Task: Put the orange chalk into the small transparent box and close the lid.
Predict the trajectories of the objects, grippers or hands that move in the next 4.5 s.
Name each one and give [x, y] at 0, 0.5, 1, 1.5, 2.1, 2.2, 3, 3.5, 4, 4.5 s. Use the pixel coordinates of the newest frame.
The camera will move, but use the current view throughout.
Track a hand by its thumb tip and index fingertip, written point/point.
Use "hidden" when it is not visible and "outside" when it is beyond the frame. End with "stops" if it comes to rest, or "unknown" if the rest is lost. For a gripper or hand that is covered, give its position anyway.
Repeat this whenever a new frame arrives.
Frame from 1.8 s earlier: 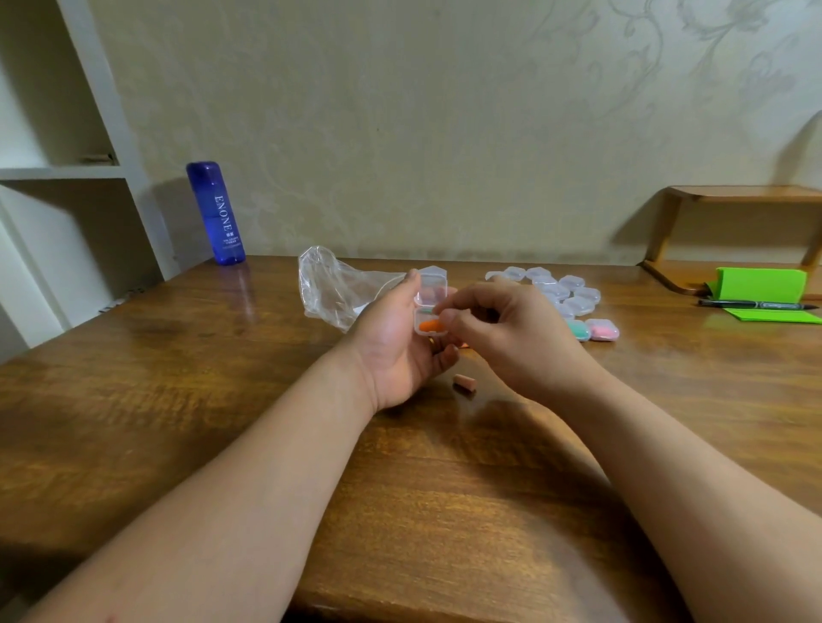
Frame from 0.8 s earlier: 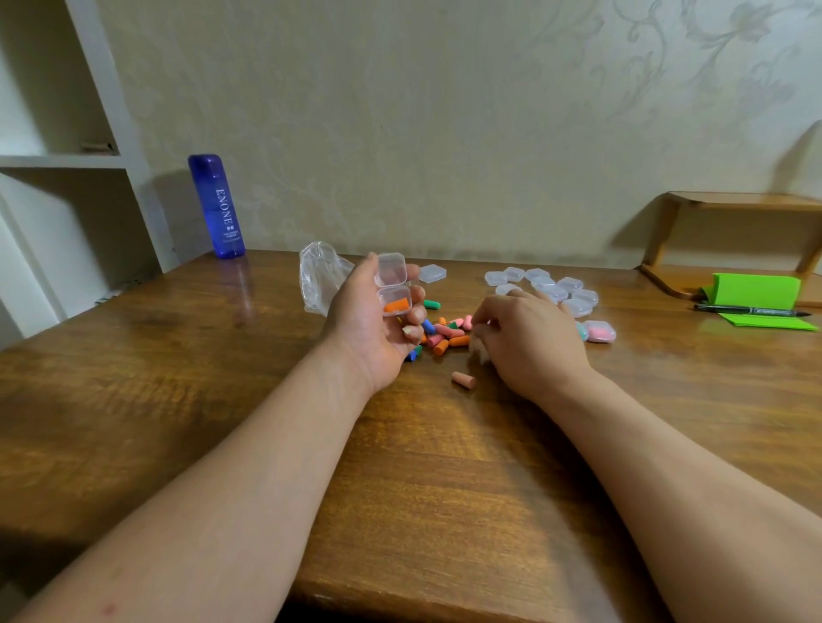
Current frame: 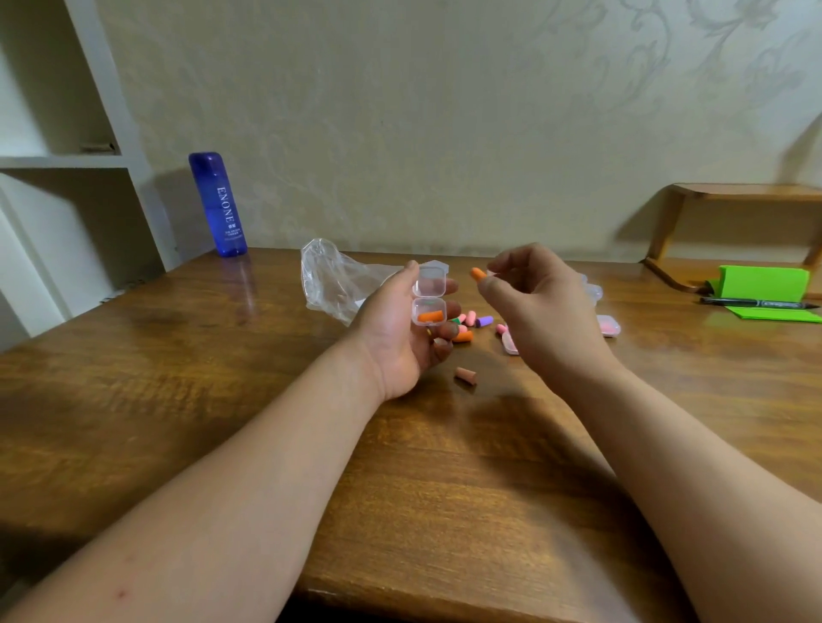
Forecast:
small transparent box: [429, 306] [437, 309] [440, 310] [437, 312] [444, 303] [447, 304] [586, 285] [580, 342] stops
orange chalk piece: [479, 275] [438, 309] [439, 311] hidden hidden hidden hidden hidden hidden hidden
left hand: [415, 267]/[456, 292] [425, 267]/[475, 297] [422, 260]/[466, 292] [426, 264]/[479, 295] [449, 295]/[462, 294] [452, 293]/[469, 299] [447, 259]/[457, 269] [447, 261]/[458, 269] [437, 256]/[451, 264] [442, 258]/[450, 263]
right hand: [487, 277]/[490, 274] [448, 304]/[444, 298] [482, 273]/[474, 276] [434, 313]/[442, 306] [456, 319]/[465, 270] [451, 318]/[460, 273] [583, 291]/[597, 279] [574, 341]/[584, 317] [569, 285]/[578, 286] [526, 275]/[536, 272]

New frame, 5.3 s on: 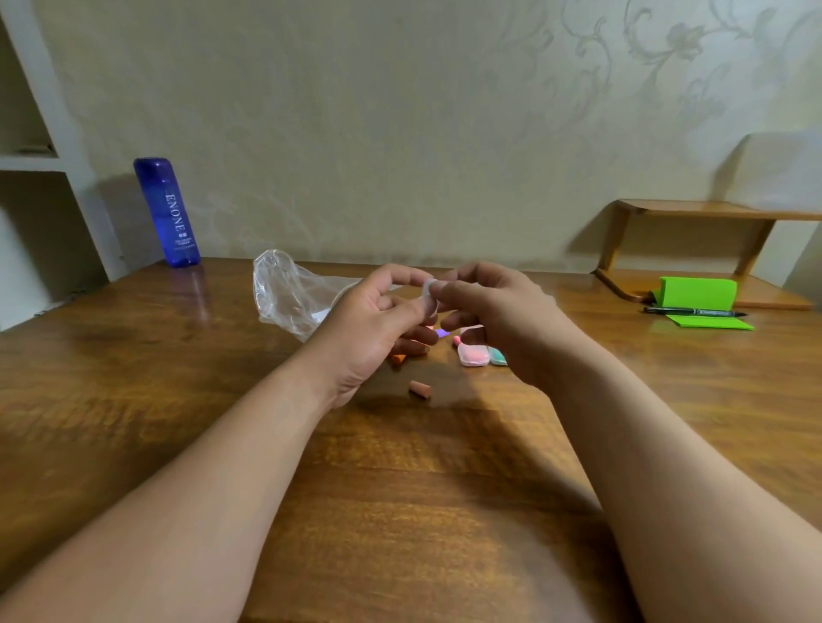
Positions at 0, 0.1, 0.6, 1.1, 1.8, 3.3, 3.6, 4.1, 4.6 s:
small transparent box: [430, 298] [429, 300] [417, 293] [417, 334] [357, 302] [385, 319] [357, 308] [332, 298] [338, 300]
orange chalk piece: [398, 358] [398, 358] [398, 358] hidden hidden [379, 332] [357, 320] [332, 309] [338, 314]
left hand: [435, 299]/[435, 287] [433, 307]/[437, 286] [407, 298]/[422, 279] [426, 327]/[444, 329] [354, 270]/[384, 291] [377, 280]/[418, 300] [352, 273]/[391, 290] [319, 262]/[357, 272] [328, 264]/[366, 273]
right hand: [433, 289]/[440, 295] [433, 295]/[441, 298] [450, 285]/[444, 286] [430, 287]/[420, 293] [385, 348]/[407, 351] [395, 323]/[390, 323] [453, 298]/[440, 302] [421, 337]/[418, 328] [431, 330]/[426, 323]

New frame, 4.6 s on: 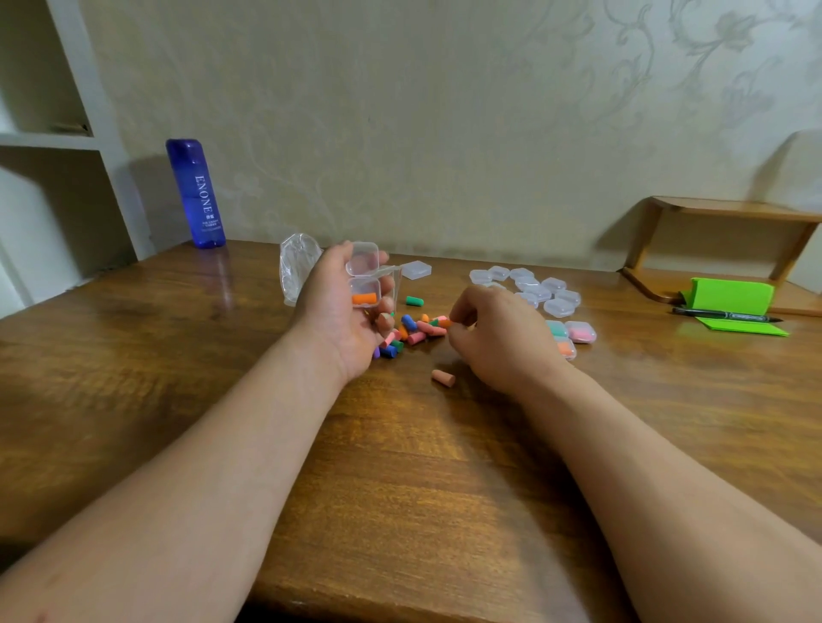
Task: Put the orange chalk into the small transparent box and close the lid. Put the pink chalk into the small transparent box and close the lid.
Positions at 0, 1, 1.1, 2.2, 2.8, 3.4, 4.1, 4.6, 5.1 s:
small transparent box: [365, 285] [414, 307] [415, 307] [425, 314] [422, 302] [428, 302] [611, 322] [583, 350] [589, 351]
orange chalk piece: [365, 299] [413, 321] [412, 321] [421, 329] hidden hidden hidden hidden hidden
orange chalk piece: [433, 329] [415, 305] [414, 307] [423, 316] hidden hidden hidden hidden hidden
left hand: [357, 249]/[393, 259] [407, 272]/[450, 288] [407, 273]/[451, 294] [409, 266]/[455, 299] [430, 280]/[455, 293] [436, 297]/[449, 303] [423, 264]/[431, 273] [424, 268]/[432, 275] [423, 262]/[433, 270]
right hand: [455, 320]/[451, 313] [429, 302]/[423, 300] [427, 303]/[423, 300] [458, 266]/[436, 279] [424, 309]/[438, 276] [424, 310]/[428, 266] [601, 317]/[628, 318] [576, 356]/[602, 344] [588, 307]/[598, 308]

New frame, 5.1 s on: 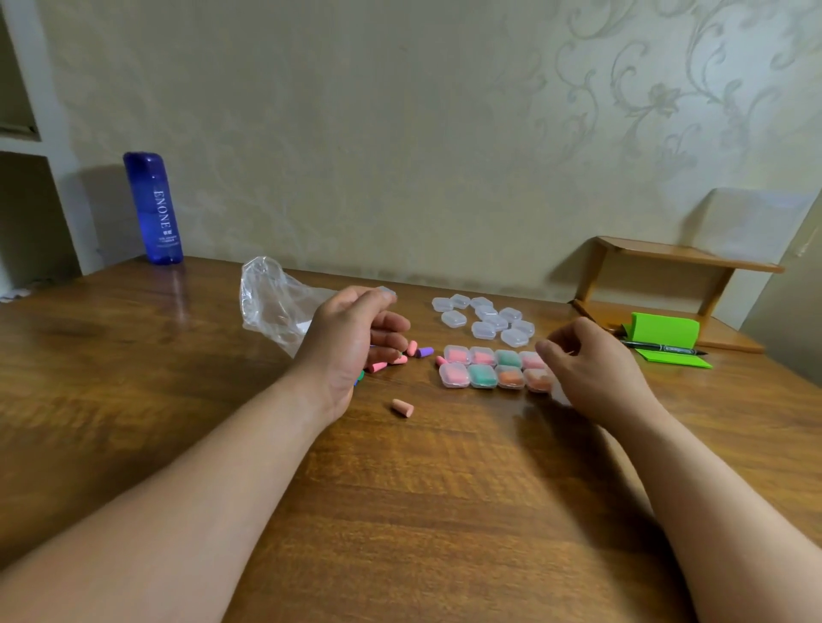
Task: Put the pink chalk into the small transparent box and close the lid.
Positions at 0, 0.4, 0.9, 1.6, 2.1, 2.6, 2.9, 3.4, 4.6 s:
small transparent box: hidden hidden hidden [418, 306] [422, 318] [424, 328] [421, 332] [416, 323] [349, 304]
left hand: [386, 293]/[396, 300] [378, 290]/[395, 300] [382, 290]/[396, 300] [404, 300]/[417, 299] [424, 320]/[429, 304] [428, 330]/[436, 311] [423, 329]/[431, 314] [404, 321]/[420, 307] [342, 268]/[379, 284]
right hand: [540, 340]/[548, 341] [506, 323]/[491, 303] [473, 343]/[485, 330] [415, 311]/[425, 294] [430, 305]/[429, 306] [426, 308]/[434, 325] [424, 308]/[435, 325] [444, 313]/[445, 321] [457, 326]/[440, 321]

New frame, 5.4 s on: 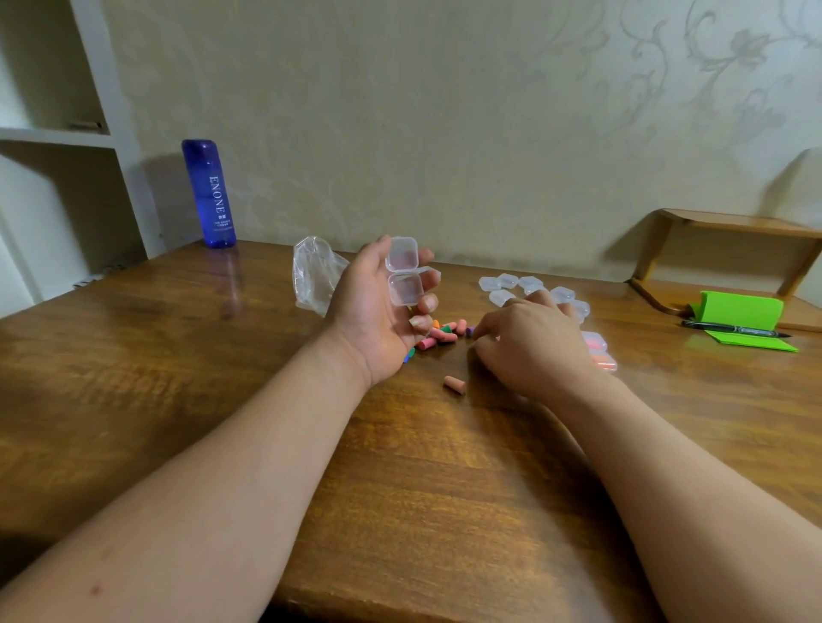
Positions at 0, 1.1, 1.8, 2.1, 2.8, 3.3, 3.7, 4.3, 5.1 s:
small transparent box: [405, 281] [426, 305] [415, 298] [394, 282] [400, 286] [426, 304] [427, 307] stops
pink chalk piece: hidden [424, 316] [416, 309] [396, 295] [403, 300] [427, 317] [426, 320] [424, 323] hidden
pink chalk piece: [428, 343] [428, 343] [428, 343] [428, 343] [431, 316] [433, 292] [425, 319] [425, 311] hidden
left hand: [394, 245]/[433, 260] [422, 271]/[455, 288] [413, 268]/[449, 284] [392, 256]/[424, 267] [399, 261]/[432, 271] [422, 275]/[458, 291] [422, 280]/[461, 296] [417, 283]/[456, 297] [415, 274]/[457, 304]
right hand: [485, 332]/[474, 333] [432, 313]/[431, 306] [472, 288]/[459, 280] [446, 327]/[426, 319] [436, 323]/[434, 323] [445, 290]/[442, 292] [433, 305]/[437, 306] [441, 294]/[436, 300] [424, 323]/[425, 305]

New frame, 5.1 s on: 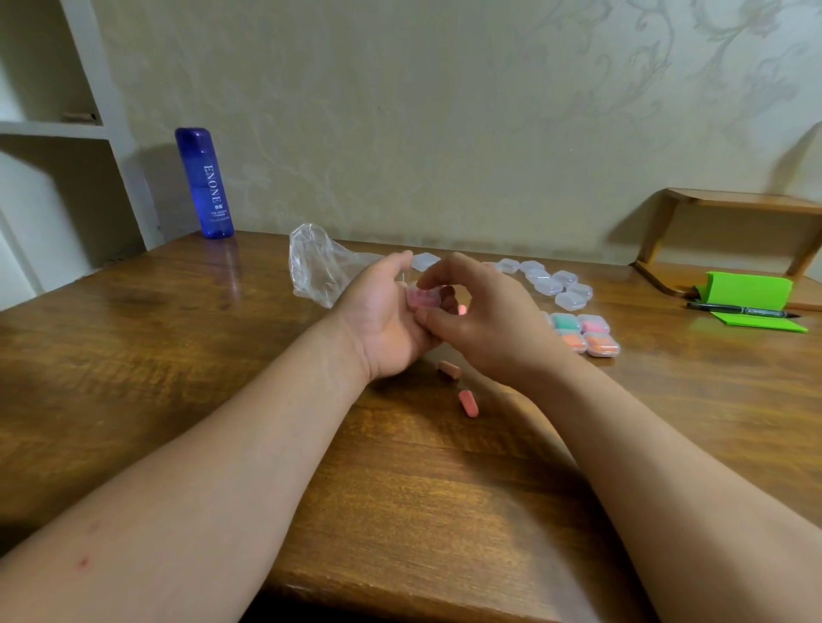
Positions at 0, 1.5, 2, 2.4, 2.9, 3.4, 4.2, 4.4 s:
small transparent box: [424, 297] [605, 312] [606, 363] stops
left hand: [412, 258]/[455, 288] [433, 256]/[443, 269] [434, 256]/[444, 268] [422, 258]/[439, 262] [385, 200]/[415, 208] [367, 214]/[396, 225] [461, 278]/[464, 279] [461, 281]/[460, 272]
right hand: [421, 308]/[422, 290] [591, 324]/[602, 311] [597, 372]/[604, 353] [590, 304]/[596, 318] [531, 253]/[517, 247] [494, 289]/[494, 278] [460, 292]/[464, 258] [463, 286]/[463, 257]

